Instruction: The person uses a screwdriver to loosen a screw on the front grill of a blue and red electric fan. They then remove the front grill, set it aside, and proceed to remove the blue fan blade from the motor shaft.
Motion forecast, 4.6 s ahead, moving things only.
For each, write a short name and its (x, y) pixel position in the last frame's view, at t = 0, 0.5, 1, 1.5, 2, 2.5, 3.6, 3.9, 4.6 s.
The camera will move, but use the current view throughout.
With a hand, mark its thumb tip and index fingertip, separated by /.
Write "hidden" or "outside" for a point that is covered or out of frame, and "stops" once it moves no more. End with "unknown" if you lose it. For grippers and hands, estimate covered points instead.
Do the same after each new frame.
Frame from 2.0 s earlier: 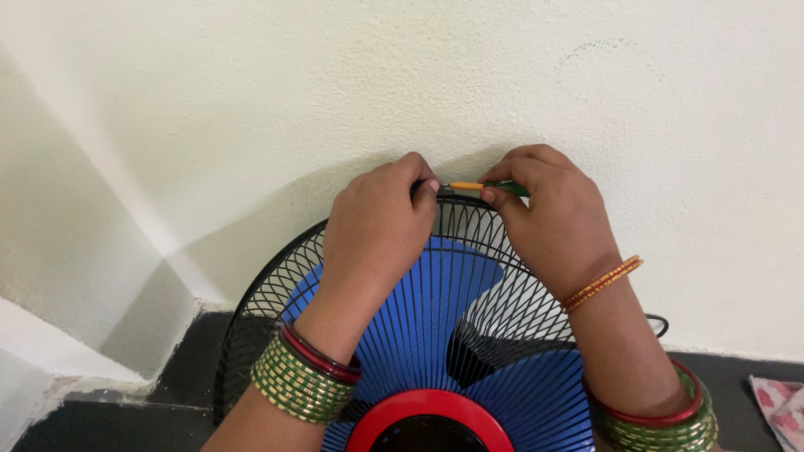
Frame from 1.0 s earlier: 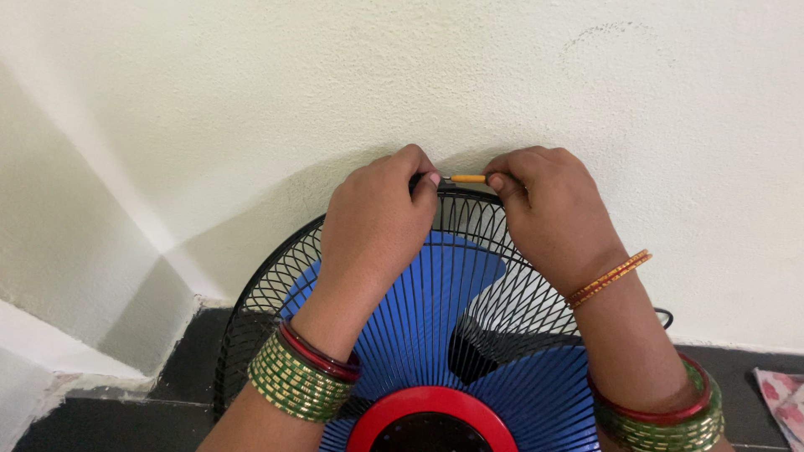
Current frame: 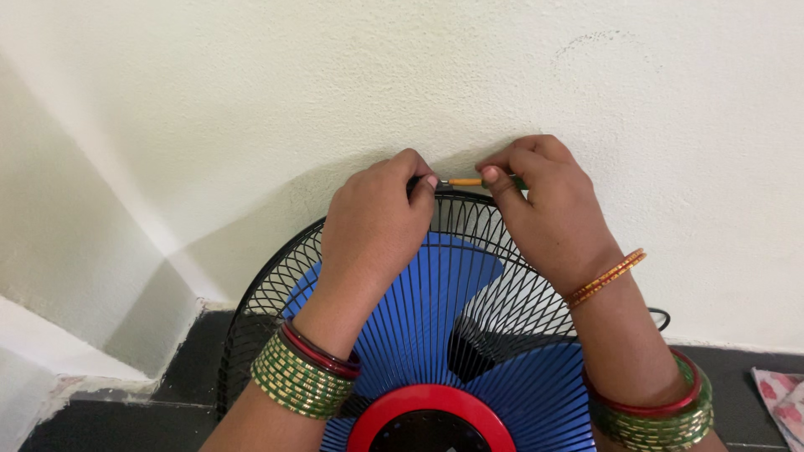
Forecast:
small green and orange screwdriver: (480, 182) (478, 183) (474, 180) (504, 169) (493, 181) (532, 166) (528, 191) (528, 191) (524, 170)
black plastic grill retaining ring: (435, 185) (435, 185) (425, 184) (430, 174) (430, 180) (432, 172) (431, 175) (432, 175) (415, 174)
left hand: (430, 179)/(424, 189) (427, 180)/(422, 188) (445, 172)/(416, 188) (450, 177)/(411, 178) (450, 184)/(411, 189) (438, 176)/(417, 183) (414, 157)/(395, 186) (421, 153)/(399, 183) (447, 178)/(405, 185)
right hand: (489, 173)/(487, 172) (483, 185)/(488, 179) (485, 177)/(488, 178) (480, 167)/(512, 180) (481, 180)/(492, 192) (514, 163)/(521, 190) (520, 183)/(526, 190) (529, 189)/(531, 187) (499, 167)/(525, 206)

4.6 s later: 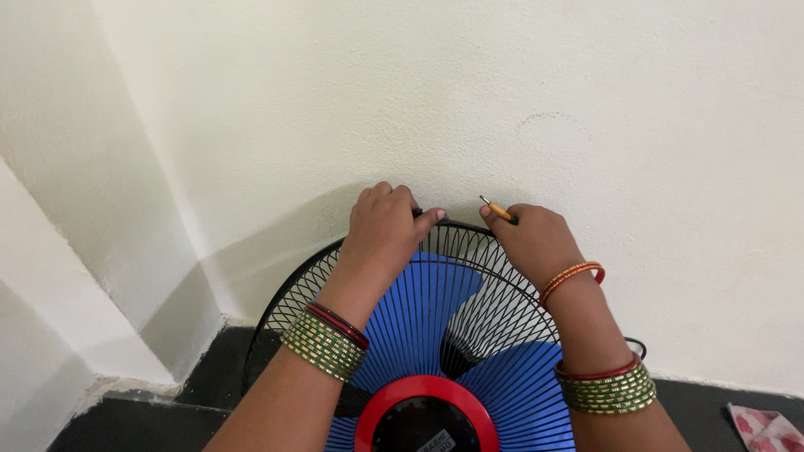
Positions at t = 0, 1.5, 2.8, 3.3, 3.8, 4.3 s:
small green and orange screwdriver: (505, 215) (505, 233) (505, 322) (564, 341) (623, 369) (701, 400)
black plastic grill retaining ring: (418, 213) (437, 228) (480, 284) (525, 308) (573, 342) (613, 361)
black wire front fan grill with red hub: (425, 433) (425, 433) outside outside outside (395, 433)
left hand: (444, 216)/(410, 222) (476, 252)/(416, 243) (455, 300)/(450, 272) (557, 381)/(480, 322) (505, 312)/(463, 272) (535, 370)/(466, 285)
right hand: (485, 211)/(507, 244) (474, 219)/(493, 238) (495, 300)/(504, 293) (563, 331)/(558, 317) (613, 359)/(606, 344) (690, 387)/(675, 372)

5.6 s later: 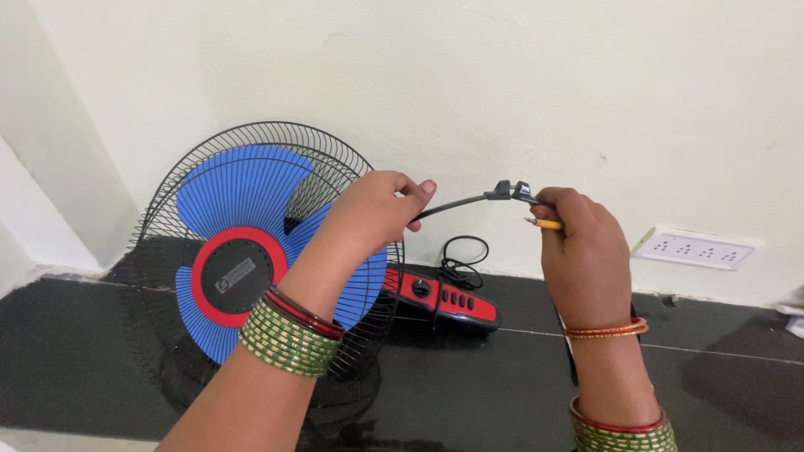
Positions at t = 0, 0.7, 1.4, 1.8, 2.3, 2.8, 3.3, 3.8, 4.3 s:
small green and orange screwdriver: (553, 225) (747, 195) outside (731, 208) (629, 306) (606, 338) (587, 354) (533, 358) (465, 372)
black plastic grill retaining ring: (511, 192) (701, 134) (737, 87) (713, 71) (697, 111) (716, 156) (679, 186) (674, 172) (658, 156)
white and pink floral cloth: (617, 346) (617, 346) (617, 346) (617, 346) (617, 346) (617, 346) (603, 344) (539, 368) (488, 386)
left hand: (437, 186)/(421, 208) (593, 129)/(566, 181) (651, 129)/(632, 164) (650, 115)/(630, 148) (636, 140)/(623, 162) (640, 179)/(628, 191) (622, 187)/(614, 194) (608, 187)/(600, 200) (589, 179)/(582, 191)
right hand: (539, 209)/(542, 201) (731, 158)/(737, 161) outside (718, 212)/(705, 213) (609, 315)/(622, 321) (589, 359)/(598, 337) (574, 374)/(595, 386) (520, 372)/(536, 386) (462, 387)/(458, 391)

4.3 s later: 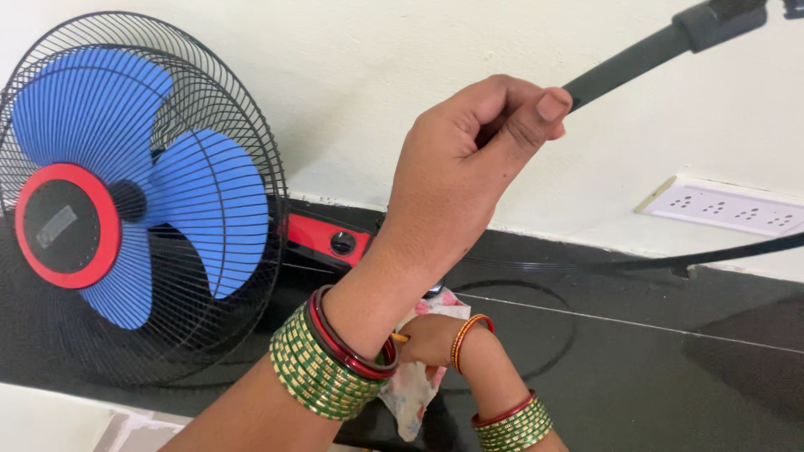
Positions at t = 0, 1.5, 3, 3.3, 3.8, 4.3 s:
small green and orange screwdriver: (402, 338) (229, 329) stops
black plastic grill retaining ring: (741, 15) (603, 109) outside outside outside outside
left hand: (569, 102)/(563, 126) (534, 169)/(527, 170) outside outside outside/(616, 444) (485, 332)/(464, 311)
right hand: (395, 355)/(394, 356) (582, 253)/(567, 255) (714, 354)/(744, 377) (706, 366)/(736, 375) (618, 340)/(628, 339) (589, 342)/(605, 334)

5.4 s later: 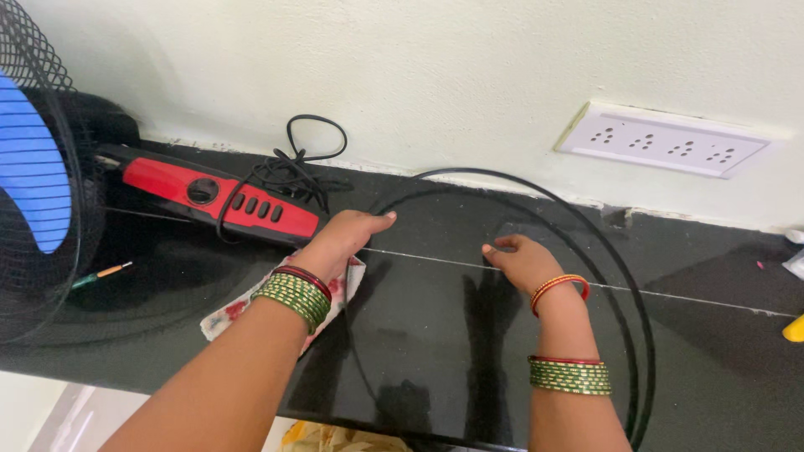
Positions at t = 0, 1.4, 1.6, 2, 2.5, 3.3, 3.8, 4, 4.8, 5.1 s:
black plastic grill retaining ring: (471, 172) (401, 172) stops
left hand: (395, 216)/(379, 226) (380, 190)/(380, 170) (349, 132)/(354, 114) unknown
right hand: (486, 251)/(502, 244) (394, 198)/(421, 186) (379, 145)/(413, 140) unknown

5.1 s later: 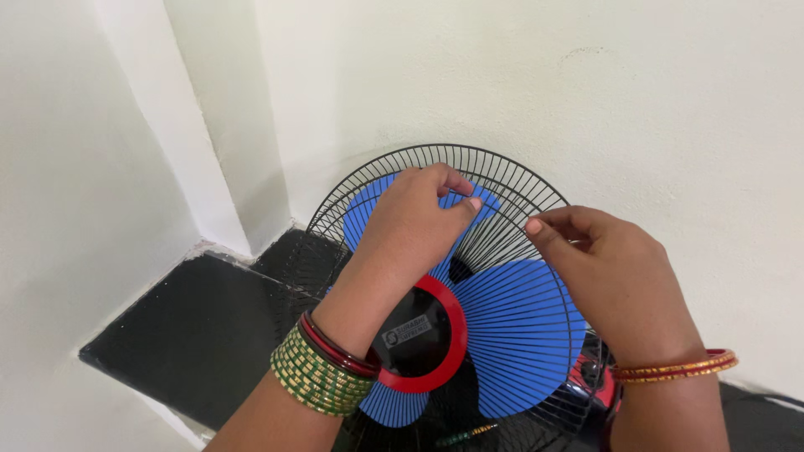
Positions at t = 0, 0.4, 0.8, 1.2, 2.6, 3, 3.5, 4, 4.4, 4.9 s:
black wire front fan grill with red hub: (410, 333) (410, 333) (410, 333) (440, 325) (445, 329) (437, 328) (472, 340) (582, 431) outside outside
left hand: (479, 202)/(464, 194) (472, 234)/(453, 204) (475, 240)/(443, 187) (468, 224)/(443, 181) (472, 172)/(432, 161) (464, 146)/(425, 150) (492, 109)/(460, 147) (563, 112)/(524, 163) (766, 132)/(658, 230) outside
right hand: (528, 223)/(546, 232) (518, 247)/(550, 231) (530, 267)/(580, 238) (539, 268)/(598, 236) (585, 234)/(634, 256) (622, 197)/(629, 247) (686, 191)/(680, 261) outside outside outside

